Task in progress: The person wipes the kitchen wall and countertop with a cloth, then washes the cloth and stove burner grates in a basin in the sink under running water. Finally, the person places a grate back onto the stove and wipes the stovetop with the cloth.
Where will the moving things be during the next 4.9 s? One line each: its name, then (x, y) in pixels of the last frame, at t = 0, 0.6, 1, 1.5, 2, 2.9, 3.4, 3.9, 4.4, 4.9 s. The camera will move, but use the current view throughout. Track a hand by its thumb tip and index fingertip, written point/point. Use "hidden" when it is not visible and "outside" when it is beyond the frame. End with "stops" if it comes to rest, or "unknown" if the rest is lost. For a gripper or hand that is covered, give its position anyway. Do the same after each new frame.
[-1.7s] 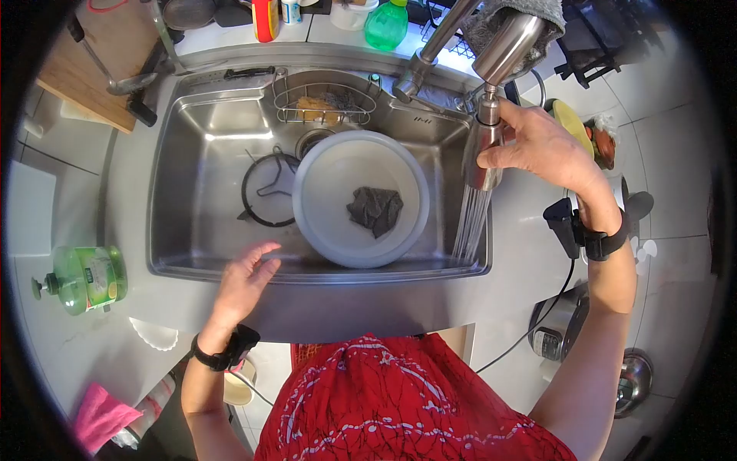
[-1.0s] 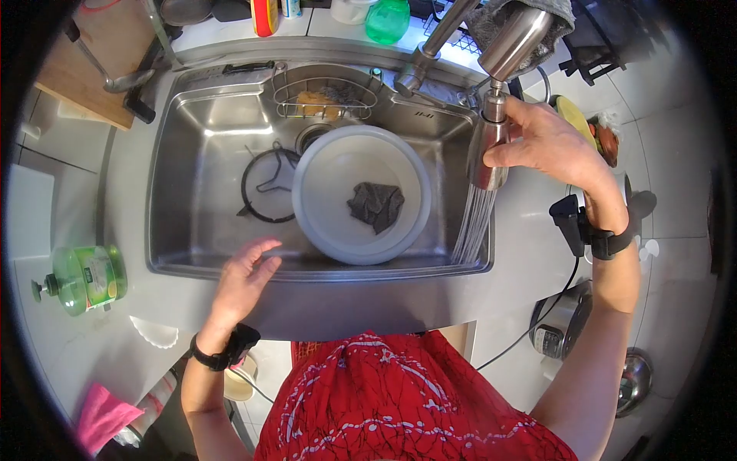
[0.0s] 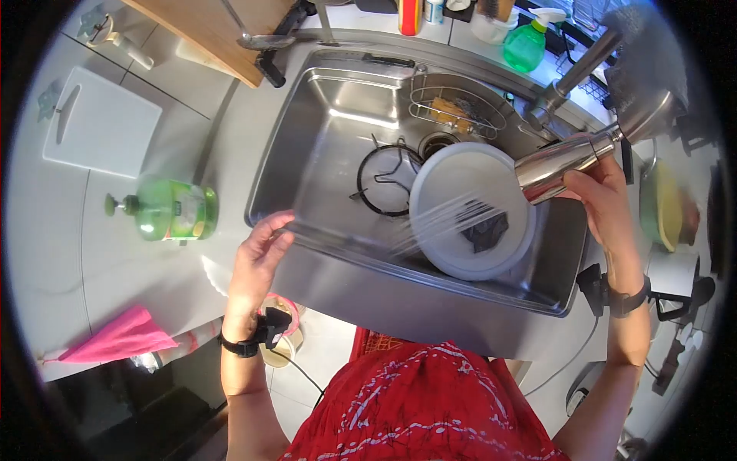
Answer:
steel faucet with spray head: (561, 165) (549, 128) (580, 139) (587, 154) (565, 145) (558, 145) (521, 147) (563, 142) (579, 146) (580, 148)
left hand: (290, 237)/(291, 220) (272, 232)/(271, 216) (317, 227)/(316, 209) (424, 197)/(416, 178) (421, 211)/(419, 202) (411, 211)/(406, 203) (412, 213)/(403, 200) (411, 212)/(401, 197) (409, 209)/(408, 206) (408, 209)/(405, 200)
right hand: (570, 172)/(569, 143) (559, 139)/(563, 119) (580, 148)/(594, 132) (593, 168)/(609, 145) (585, 151)/(594, 125) (607, 157)/(610, 145) (579, 142)/(582, 132) (595, 158)/(598, 121) (574, 169)/(588, 117) (575, 166)/(592, 120)

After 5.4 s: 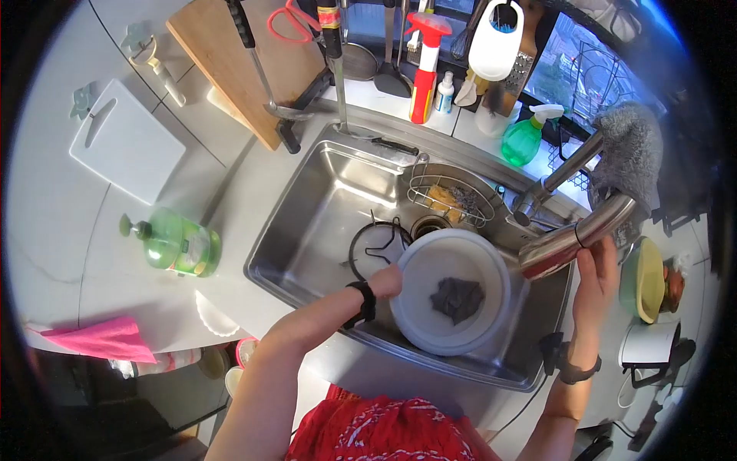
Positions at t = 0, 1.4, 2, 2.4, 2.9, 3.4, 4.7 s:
steel faucet with spray head: (552, 250) (479, 125) stops
gray cleaning cloth: (457, 298) (430, 282) (427, 283) (425, 287) (439, 295) (459, 279) (448, 269)
left hand: (393, 287)/(392, 280) (350, 259)/(347, 256) (390, 239)/(388, 228) (423, 271)/(422, 260) (443, 276)/(434, 267) (453, 263)/(454, 257) (443, 279)/(438, 270)
right hand: (574, 252)/(591, 222) (447, 281)/(445, 273) (449, 280)/(447, 275) (444, 290)/(443, 286) (445, 289)/(446, 286) (465, 270)/(457, 266) (447, 259)/(446, 261)

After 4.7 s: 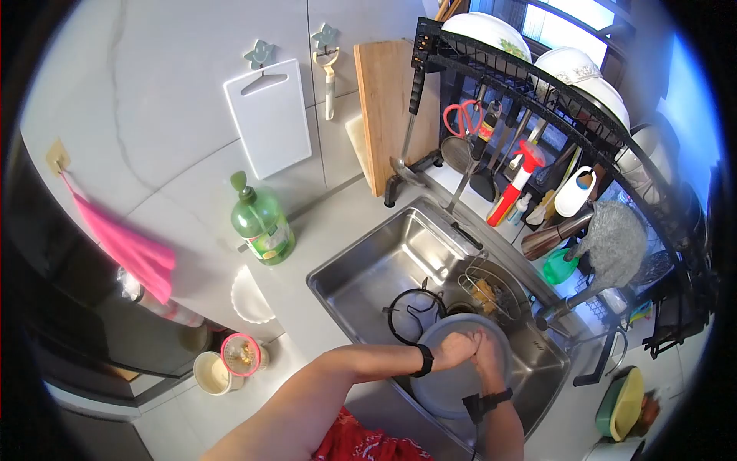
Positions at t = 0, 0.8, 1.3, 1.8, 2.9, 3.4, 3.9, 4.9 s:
gray cleaning cloth: (474, 343) (472, 353) (470, 358) (470, 352) (465, 316) (452, 313) (479, 364) (476, 384)
black ring burner grate: (415, 316) (415, 316) (415, 316) (415, 316) (415, 316) (415, 316) (415, 316) (395, 295)
left hand: (468, 349)/(468, 341) (469, 354)/(473, 344) (464, 351)/(466, 345) (472, 364)/(468, 349) (454, 292)/(453, 294) (482, 300)/(480, 305) (397, 317)/(394, 309) (390, 277)/(387, 275)
right hand: (478, 334)/(475, 337) (471, 350)/(476, 341) (457, 369)/(463, 356) (477, 364)/(479, 354) (495, 339)/(499, 329) (476, 308)/(465, 295) (508, 361)/(500, 345) (491, 385)/(492, 373)

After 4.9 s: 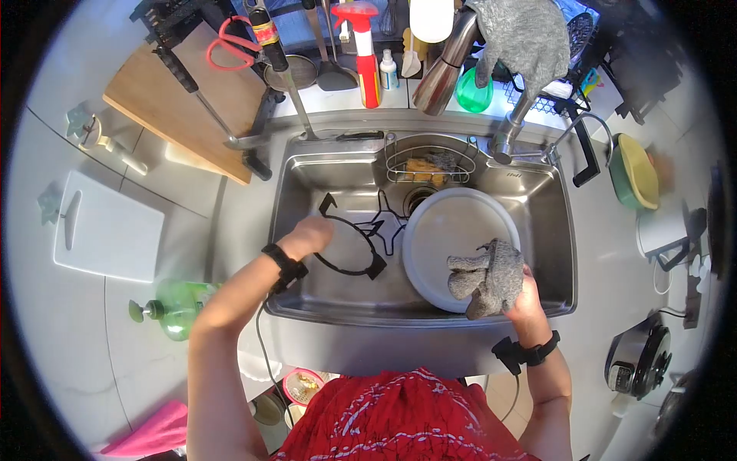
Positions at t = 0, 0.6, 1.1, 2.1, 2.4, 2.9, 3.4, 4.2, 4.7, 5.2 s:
gray cleaning cloth: (488, 278) (529, 307) (580, 309) (588, 274) (588, 274) (589, 271) (562, 268) (475, 273) (567, 243) (515, 189)
black ring burner grate: (347, 244) (407, 239) (466, 238) (459, 248) (456, 250) (484, 247) (497, 221) (492, 205) (469, 225) (474, 235)
left hand: (325, 237)/(321, 238) (365, 237)/(367, 244) (450, 250)/(445, 248) (435, 268)/(434, 266) (432, 271)/(432, 269) (480, 231)/(470, 240) (461, 211)/(462, 221) (433, 239)/(445, 237) (406, 256)/(420, 265) (421, 277)/(435, 285)
right hand: (505, 268)/(495, 254) (549, 295)/(538, 280) (596, 299)/(591, 286) (596, 272)/(592, 263) (595, 271)/(590, 263) (598, 268)/(589, 257) (576, 253)/(563, 245) (471, 277)/(471, 258) (582, 230)/(564, 207) (510, 202)/(510, 186)

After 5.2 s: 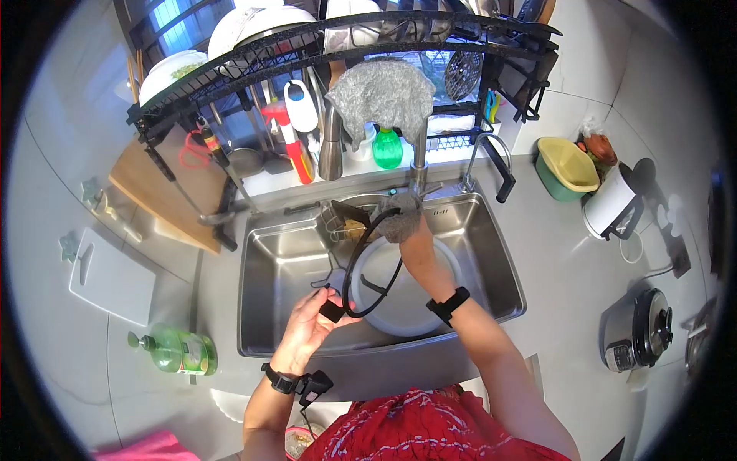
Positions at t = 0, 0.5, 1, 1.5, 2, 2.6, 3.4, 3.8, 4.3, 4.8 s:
gray cleaning cloth: (400, 217) (443, 211) (396, 262) (393, 277) (411, 307) (384, 298) (428, 337) (546, 424) outside hidden
black ring burner grate: (372, 259) (369, 252) (385, 245) (408, 257) (408, 244) (390, 234) (440, 263) (565, 376) outside outside
left hand: (324, 290)/(335, 295) (315, 287)/(328, 288) (331, 282)/(345, 283) (350, 290)/(360, 289) (373, 298)/(379, 285) (353, 316)/(351, 290) (398, 333)/(406, 313) (505, 431)/(518, 416) (587, 450)/(586, 444) outside
right hand: (398, 228)/(395, 216) (455, 207)/(449, 193) (393, 265)/(393, 250) (387, 297)/(381, 291) (394, 302)/(388, 288) (398, 282)/(382, 272) (449, 328)/(435, 316) (567, 416)/(561, 407) outside unknown

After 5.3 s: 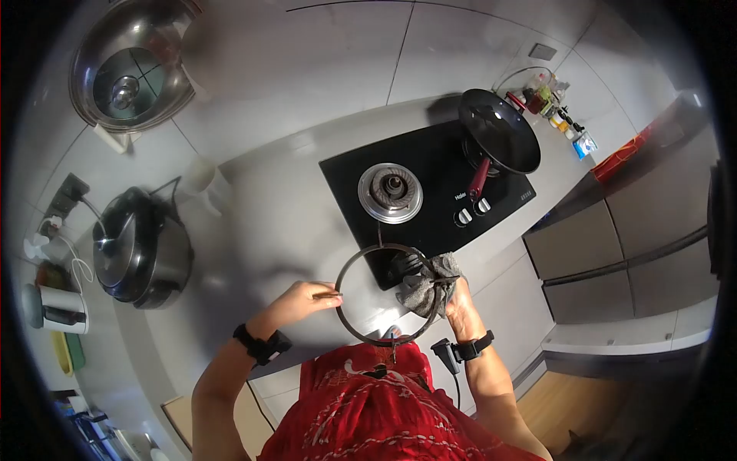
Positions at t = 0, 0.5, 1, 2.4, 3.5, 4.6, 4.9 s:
gray cleaning cloth: (428, 285) (459, 246) (483, 245) (498, 251) (346, 393) hidden hidden
black ring burner grate: (388, 294) (384, 234) (404, 188) (397, 189) (386, 254) hidden hidden
left hand: (336, 302)/(340, 296) (349, 268)/(344, 270) (392, 218)/(386, 224) (412, 211)/(404, 215) (312, 422)/(320, 408) unknown
right hand: (441, 261)/(432, 259) (462, 228)/(456, 228) (485, 226)/(476, 229) (501, 232)/(489, 235) (362, 368)/(351, 367) unknown

